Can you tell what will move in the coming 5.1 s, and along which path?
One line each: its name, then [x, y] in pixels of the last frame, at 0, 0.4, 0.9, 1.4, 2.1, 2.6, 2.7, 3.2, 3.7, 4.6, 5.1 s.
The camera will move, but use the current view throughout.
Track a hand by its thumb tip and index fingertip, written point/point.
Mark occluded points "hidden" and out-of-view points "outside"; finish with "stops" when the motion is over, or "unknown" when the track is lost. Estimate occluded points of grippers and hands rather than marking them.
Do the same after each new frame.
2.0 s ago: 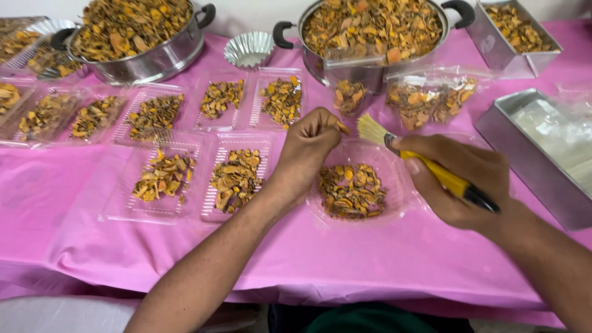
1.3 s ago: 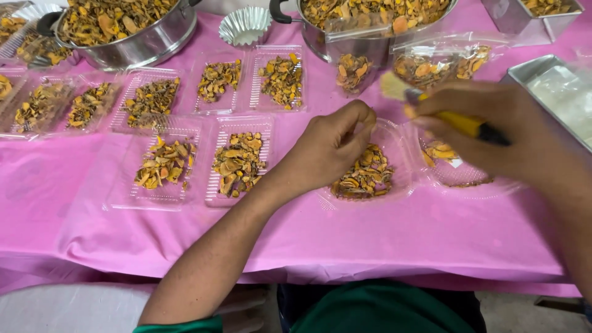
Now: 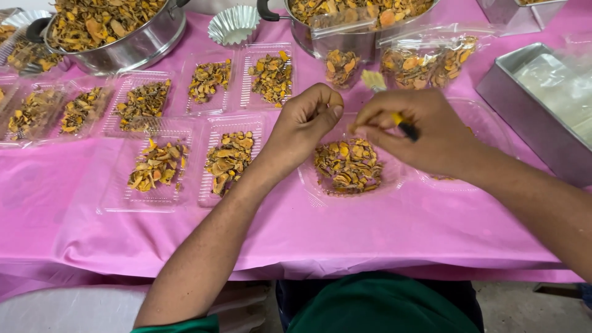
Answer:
yellow-handled paintbrush: [393, 111] [400, 104] [438, 75] [390, 132] [391, 147] [399, 104] [390, 103] [380, 110] [377, 112] [400, 126] [385, 111]
elongated dried turmeric slice: [352, 128] [358, 116] [344, 103] [340, 98] [333, 92] [358, 109] [361, 112] [361, 114] [357, 123] [332, 98] [366, 120]
left hand: [339, 108]/[346, 111] [360, 129]/[360, 136] [337, 115]/[332, 121] [342, 114]/[332, 120] [330, 110]/[329, 113] [343, 127]/[343, 129] [350, 126]/[349, 131] [352, 117]/[354, 123] [353, 131]/[351, 130] [331, 108]/[327, 114] [354, 135]/[354, 138]
right hand: [361, 133]/[354, 129] [366, 122]/[363, 118] [456, 72]/[416, 75] [392, 144]/[374, 147] [391, 159]/[381, 159] [385, 102]/[372, 96] [377, 110]/[368, 101] [371, 128]/[367, 125] [368, 140]/[364, 131] [404, 132]/[390, 120] [366, 128]/[366, 118]

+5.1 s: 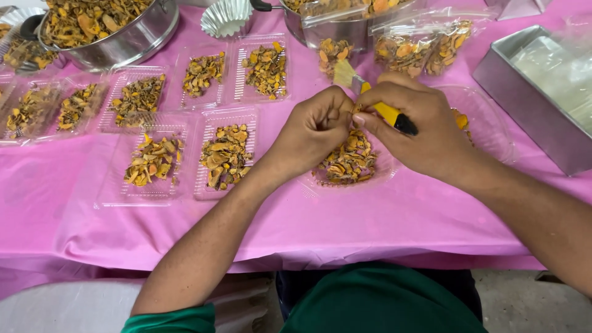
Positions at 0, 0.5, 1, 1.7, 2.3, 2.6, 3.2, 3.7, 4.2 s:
yellow-handled paintbrush: [375, 99] [419, 63] [357, 112] [377, 102] [379, 100] [378, 100] [382, 95] [406, 115] [397, 138]
elongated dried turmeric slice: [356, 109] [403, 81] hidden hidden hidden hidden hidden hidden hidden
round dried turmeric slice: hidden hidden hidden [362, 117] [354, 117] [358, 114] [352, 116] [328, 98] [321, 92]
left hand: [345, 125]/[343, 127] [361, 156]/[348, 164] [359, 168]/[353, 166] [352, 115]/[354, 116] [346, 121]/[349, 127] [350, 119]/[355, 123] [346, 121]/[348, 126] [329, 102]/[314, 116] [318, 97]/[311, 109]
right hand: [356, 117]/[356, 107] [417, 79]/[401, 79] [368, 130]/[352, 136] [368, 116]/[367, 126] [365, 113]/[366, 123] [365, 109]/[366, 119] [373, 109]/[372, 113] [421, 114]/[403, 108] [398, 136]/[386, 133]

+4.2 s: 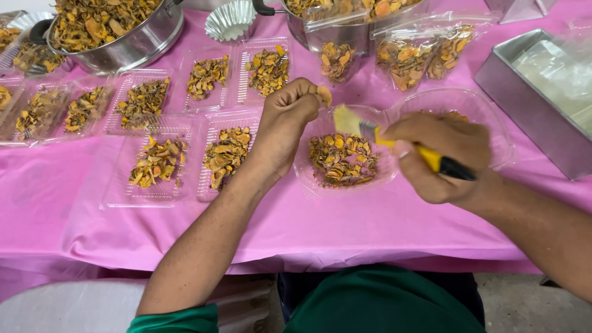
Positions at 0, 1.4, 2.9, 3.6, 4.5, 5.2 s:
yellow-handled paintbrush: [400, 142] [386, 101] [407, 110] [388, 126] [388, 89] [420, 67]
round dried turmeric slice: [324, 96] [360, 111] [340, 105] [331, 104] [359, 114] hidden
left hand: [321, 102]/[314, 113] [342, 117]/[348, 125] [336, 121]/[328, 123] [332, 112]/[329, 115] [348, 132]/[346, 131] [335, 173]/[321, 171]
right hand: [401, 141]/[388, 137] [366, 117]/[367, 106] [417, 114]/[413, 94] [393, 130]/[383, 131] [375, 102]/[367, 98] [406, 79]/[405, 86]

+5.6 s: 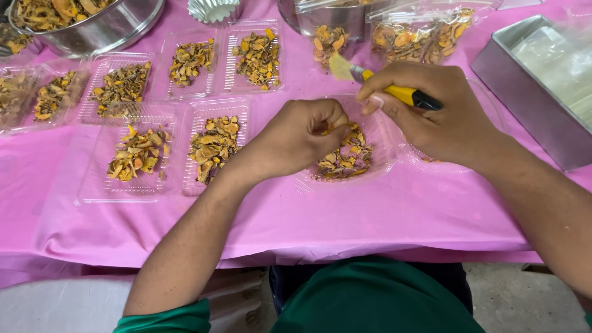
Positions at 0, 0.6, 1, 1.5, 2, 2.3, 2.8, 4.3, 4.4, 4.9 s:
yellow-handled paintbrush: [382, 84] [374, 91] [368, 93] [362, 101] [371, 124] [365, 126] [385, 123] [386, 93] [383, 90] [403, 103]
orange dried turmeric slice: hidden [349, 99] [345, 99] [340, 108] [316, 93] [316, 89] [315, 83] [350, 121] [350, 122] [328, 83]
left hand: [347, 131]/[340, 144] [336, 103]/[339, 111] [337, 102]/[342, 104] [330, 112]/[349, 107] [316, 85]/[312, 94] [310, 85]/[289, 99] [314, 90]/[295, 100] [345, 128]/[347, 124] [341, 128]/[341, 121] [324, 96]/[318, 95]
right hand: [371, 94]/[360, 96] [357, 111]/[357, 109] [354, 112]/[351, 106] [354, 121]/[347, 118] [377, 136]/[361, 111] [368, 142]/[350, 126] [394, 127]/[371, 121] [386, 125]/[353, 121] [396, 136]/[350, 115] [404, 113]/[395, 80]

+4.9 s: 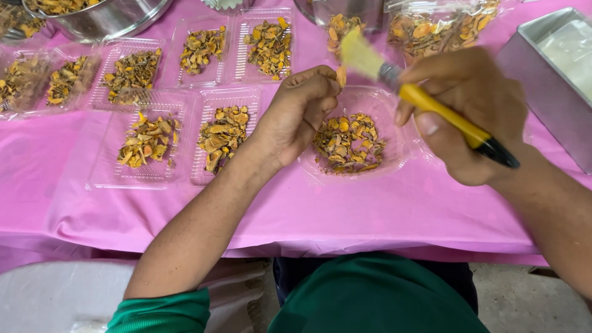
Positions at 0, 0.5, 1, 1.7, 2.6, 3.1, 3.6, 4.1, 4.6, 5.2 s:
yellow-handled paintbrush: [421, 99] [429, 95] [390, 85] [385, 96] [386, 102] [397, 96] [401, 96] [400, 99] [442, 81] [423, 118]
orange dried turmeric slice: [341, 76] [340, 77] [364, 100] hidden hidden hidden hidden hidden hidden hidden
broad brownish turmeric slice: hidden hidden hidden hidden [360, 121] [366, 112] [367, 106] [369, 104] [346, 82] [337, 72]
left hand: [336, 90]/[331, 88] [334, 92]/[330, 95] [357, 114]/[352, 118] [338, 141]/[342, 152] [356, 117]/[349, 122] [354, 115]/[354, 121] [361, 112]/[370, 116] [363, 110]/[362, 121] [335, 90]/[334, 94] [330, 84]/[323, 90]
right hand: [422, 109]/[413, 75] [434, 89]/[415, 80] [366, 113]/[361, 86] [378, 119]/[362, 114] [362, 123]/[360, 121] [369, 109]/[378, 115] [372, 105]/[377, 109] [372, 105]/[380, 111] [452, 75]/[435, 54] [414, 109]/[400, 110]

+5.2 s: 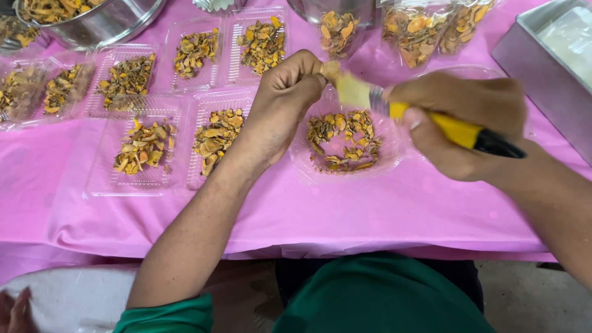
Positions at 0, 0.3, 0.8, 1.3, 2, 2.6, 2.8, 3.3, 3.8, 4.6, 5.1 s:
yellow-handled paintbrush: [421, 117] [413, 128] [398, 102] [407, 119] [428, 67] [412, 74] [405, 80] [392, 89] [434, 112] [392, 76] [457, 21]
broad brownish turmeric slice: [330, 71] [328, 71] [322, 67] [327, 70] [331, 69] [366, 81] [362, 92] [355, 98] [338, 81] [361, 94] hidden
left hand: [324, 84]/[316, 91] [316, 85]/[311, 92] [316, 76]/[311, 84] [312, 83]/[309, 93] [323, 79]/[316, 93] [337, 91]/[347, 89] [351, 102]/[355, 103] [350, 107]/[342, 113] [325, 101]/[323, 103] [352, 118]/[345, 122] [315, 140]/[317, 127]
right hand: [411, 107]/[396, 109] [399, 117]/[387, 112] [398, 106]/[388, 87] [401, 107]/[382, 103] [418, 64]/[399, 54] [379, 91]/[374, 86] [378, 107]/[372, 98] [372, 105]/[363, 102] [428, 96]/[400, 103] [364, 105]/[366, 93] [429, 44]/[426, 48]

